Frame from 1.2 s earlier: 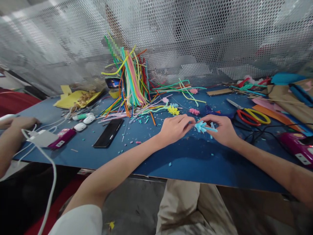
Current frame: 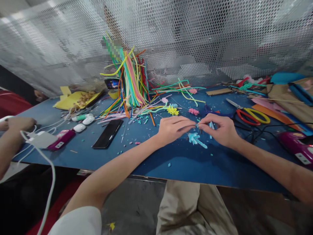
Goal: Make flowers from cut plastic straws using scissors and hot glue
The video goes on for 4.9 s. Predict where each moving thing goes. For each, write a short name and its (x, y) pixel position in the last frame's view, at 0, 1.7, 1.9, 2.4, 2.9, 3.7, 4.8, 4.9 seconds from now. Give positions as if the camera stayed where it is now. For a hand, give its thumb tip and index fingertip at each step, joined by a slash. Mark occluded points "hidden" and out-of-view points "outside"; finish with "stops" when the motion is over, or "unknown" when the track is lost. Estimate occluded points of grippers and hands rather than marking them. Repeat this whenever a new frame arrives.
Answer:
dark blue hot glue gun: (211, 111) hidden (231, 108) (225, 119) (223, 119) (226, 111) (231, 112) (231, 112)
short light blue straw piece: (197, 125) (188, 117) (188, 118) (188, 119) (189, 120) (189, 118) (196, 130) (196, 130)
left hand: (193, 129)/(194, 125) (185, 120)/(182, 120) (186, 122)/(182, 122) (185, 122)/(181, 123) (186, 123)/(182, 124) (185, 122)/(181, 121) (193, 135)/(195, 133) (193, 135)/(195, 133)

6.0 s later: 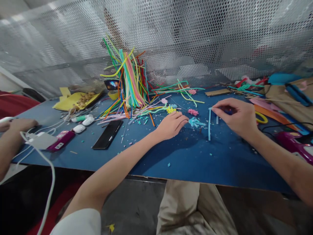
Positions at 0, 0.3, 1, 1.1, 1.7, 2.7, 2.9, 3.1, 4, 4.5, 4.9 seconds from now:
light blue straw flower: (195, 123) (193, 119) (197, 122) (198, 123) (196, 120) (195, 121) (195, 121) (195, 121) (194, 121) (196, 129) (197, 131)
short light blue straw piece: (210, 109) (209, 110) (204, 113) (203, 114) (200, 120) (198, 120) hidden hidden hidden hidden hidden
left hand: (187, 123)/(188, 122) (186, 120)/(189, 117) (192, 125)/(194, 122) (193, 126)/(194, 123) (189, 123)/(190, 121) (189, 124)/(190, 122) (189, 124)/(189, 121) (188, 123)/(189, 121) (187, 123)/(188, 119) (186, 127)/(191, 125) (187, 129)/(191, 127)
right hand: (215, 110)/(214, 110) (213, 113)/(214, 113) (207, 117)/(208, 117) (208, 117)/(207, 117) (204, 122)/(204, 122) (202, 123)/(201, 122) (202, 122)/(201, 122) (204, 123)/(201, 121) (201, 123)/(201, 123) (205, 129)/(202, 126) (205, 130)/(202, 131)

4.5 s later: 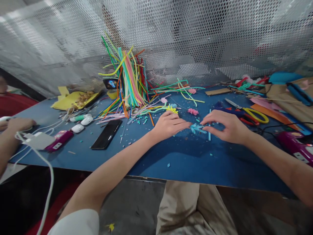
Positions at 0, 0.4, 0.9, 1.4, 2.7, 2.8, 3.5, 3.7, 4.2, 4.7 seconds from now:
right hand: (205, 129)/(203, 126) (205, 131)/(202, 131) (205, 132)/(201, 133) (204, 132)/(201, 132) (205, 132)/(204, 132) (205, 132)/(204, 132) (204, 132)/(203, 132) (204, 132)/(204, 132) (204, 132)/(203, 132) (205, 133)/(202, 130)

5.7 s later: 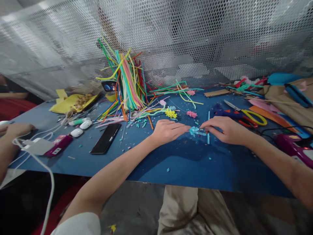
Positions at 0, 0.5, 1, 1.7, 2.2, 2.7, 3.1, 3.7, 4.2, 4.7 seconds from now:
right hand: (208, 130)/(201, 129) (207, 136)/(202, 133) stops

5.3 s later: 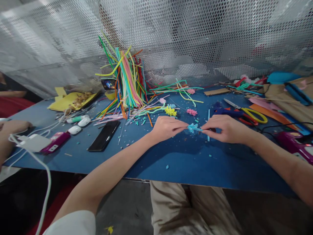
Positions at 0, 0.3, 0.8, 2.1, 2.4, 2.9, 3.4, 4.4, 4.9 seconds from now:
light blue straw flower: (193, 129) (193, 127) (195, 129) (195, 126) (194, 125) (193, 126) (192, 129) (195, 128) (204, 121)
left hand: (187, 129)/(188, 127) (186, 129)/(187, 127) (187, 130)/(188, 128) (186, 128)/(187, 126) (186, 128)/(187, 125) (185, 127)/(186, 124) (186, 128)/(188, 124) (189, 129)/(188, 126) (176, 118)/(179, 118)
right hand: (205, 133)/(202, 133) (205, 132)/(202, 132) (206, 128)/(202, 125) (206, 131)/(206, 127) (205, 129)/(204, 127) (203, 127)/(203, 126) (203, 129)/(203, 128) (203, 131)/(203, 129) (214, 123)/(214, 125)

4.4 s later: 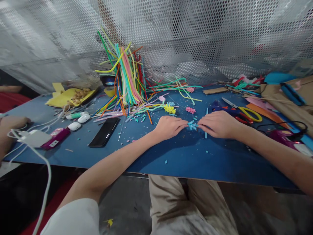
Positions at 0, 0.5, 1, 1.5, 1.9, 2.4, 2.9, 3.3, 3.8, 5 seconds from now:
light blue straw flower: (193, 125) (202, 119) (203, 119) (198, 122) (195, 126) (192, 132) (192, 129) (192, 129) (192, 129) hidden
left hand: (187, 126)/(186, 124) (175, 116)/(177, 116) (164, 115)/(166, 118) (184, 126)/(188, 116) (187, 128)/(188, 126) (186, 132)/(184, 132) (181, 128)/(181, 126) (152, 103)/(151, 99) (167, 111)/(166, 111) (196, 128)/(194, 126)
right hand: (201, 128)/(201, 127) (211, 121)/(211, 123) (213, 122)/(216, 124) (205, 125)/(209, 129) (201, 129)/(205, 133) (199, 127)/(197, 127) (202, 122)/(201, 123) (202, 122)/(200, 121) (205, 118)/(205, 118) (201, 129)/(199, 126)

